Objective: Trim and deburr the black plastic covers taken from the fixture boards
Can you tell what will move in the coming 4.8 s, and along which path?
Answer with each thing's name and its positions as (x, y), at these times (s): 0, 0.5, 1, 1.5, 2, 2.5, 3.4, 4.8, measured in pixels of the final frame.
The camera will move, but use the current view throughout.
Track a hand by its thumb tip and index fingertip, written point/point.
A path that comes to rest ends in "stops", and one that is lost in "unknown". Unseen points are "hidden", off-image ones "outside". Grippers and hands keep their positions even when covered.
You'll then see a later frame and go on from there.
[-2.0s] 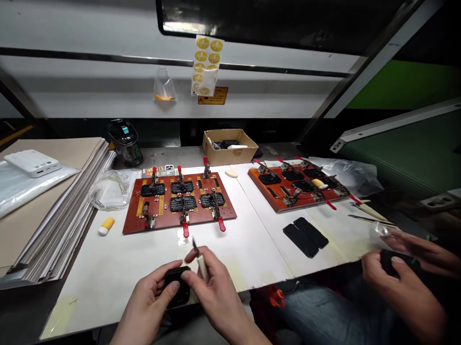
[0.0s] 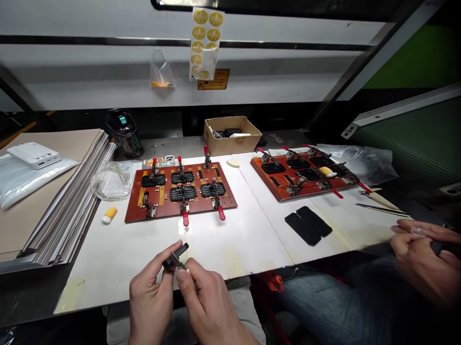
black plastic cover: (176, 255) (173, 257) (174, 258) (163, 257) (171, 266) (185, 266) (207, 262) (183, 250)
silver utility knife: (181, 265) (174, 268) (177, 264) (204, 239) (195, 239) (215, 245) (229, 238) (229, 238)
yellow applicator with white tip: (109, 215) (109, 215) (109, 215) (109, 215) (109, 215) (109, 215) (109, 215) (217, 268)
left hand: (171, 262)/(177, 245) (170, 266)/(175, 248) (170, 263)/(173, 249) (163, 257)/(166, 246) (172, 259)/(176, 252) (169, 277)/(188, 258) (187, 276)/(206, 258) (182, 292)/(181, 257)
right hand: (179, 271)/(189, 290) (172, 270)/(183, 291) (175, 268)/(184, 289) (202, 241)/(209, 262) (191, 245)/(196, 266) (211, 243)/(211, 247) (216, 254)/(211, 246) (208, 269)/(209, 268)

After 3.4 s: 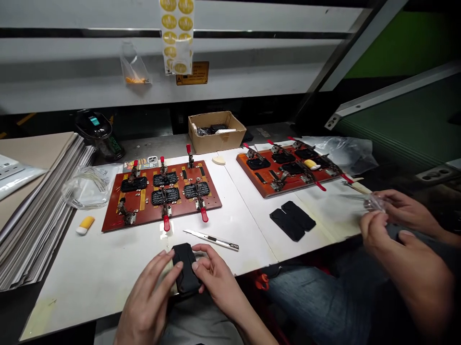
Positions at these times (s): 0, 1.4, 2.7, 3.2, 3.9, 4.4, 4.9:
black plastic cover: (186, 267) (162, 256) (164, 260) stops
yellow applicator with white tip: (85, 225) (198, 271) (181, 261) (183, 276) (180, 258) (188, 277) (179, 240)
left hand: (163, 284)/(181, 264) (160, 301)/(158, 264) (169, 278)/(166, 239) stops
right hand: (194, 259)/(192, 250) (187, 274)/(190, 273) (178, 264)/(174, 254) (183, 272)/(175, 266) (180, 261)/(171, 253) (188, 279)/(177, 273) (175, 249)/(172, 245)

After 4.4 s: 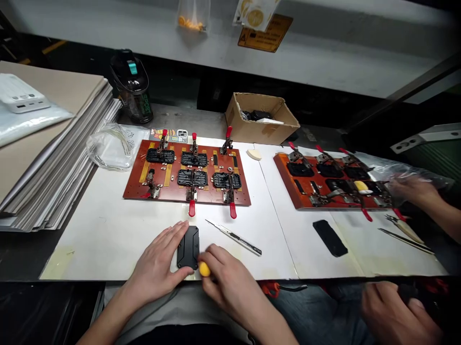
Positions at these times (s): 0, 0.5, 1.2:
yellow applicator with white tip: (204, 268) (197, 228) (205, 258)
right hand: (208, 274)/(197, 264) (197, 239)/(194, 234) (204, 260)/(200, 256)

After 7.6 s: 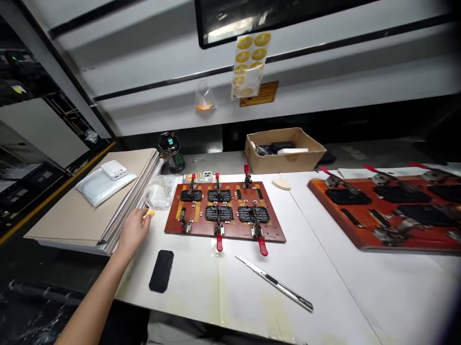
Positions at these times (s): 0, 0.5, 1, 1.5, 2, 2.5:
black plastic cover: (161, 270) (161, 270) (161, 270) (161, 270) (161, 270) (156, 279)
small clear plastic bag: hidden (162, 193) (156, 196) (174, 289) (168, 300) (118, 272)
left hand: (150, 214)/(150, 211) (166, 195)/(162, 194) (161, 195)/(157, 203) (176, 265)/(173, 285) (161, 309)/(160, 314) (129, 278)/(130, 286)

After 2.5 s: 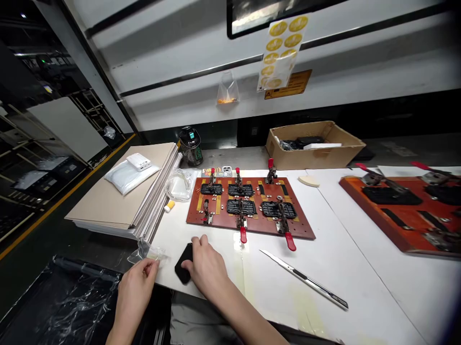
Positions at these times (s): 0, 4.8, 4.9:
black plastic cover: hidden (362, 260) (371, 271)
right hand: (188, 261)/(192, 246) (348, 268)/(350, 251) (371, 287)/(380, 266)

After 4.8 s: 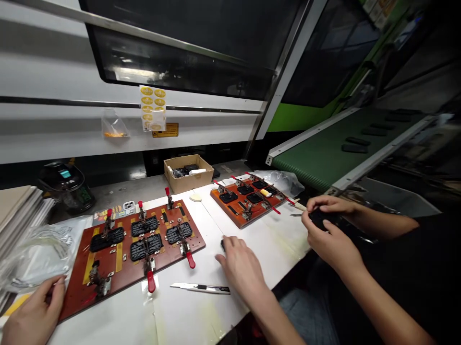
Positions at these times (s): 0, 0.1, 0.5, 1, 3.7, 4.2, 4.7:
black plastic cover: (225, 246) (230, 250) (203, 232) (114, 245) (105, 264) stops
right hand: (219, 259)/(218, 244) (230, 263)/(231, 245) (211, 231)/(206, 226) (111, 240)/(116, 234) unknown

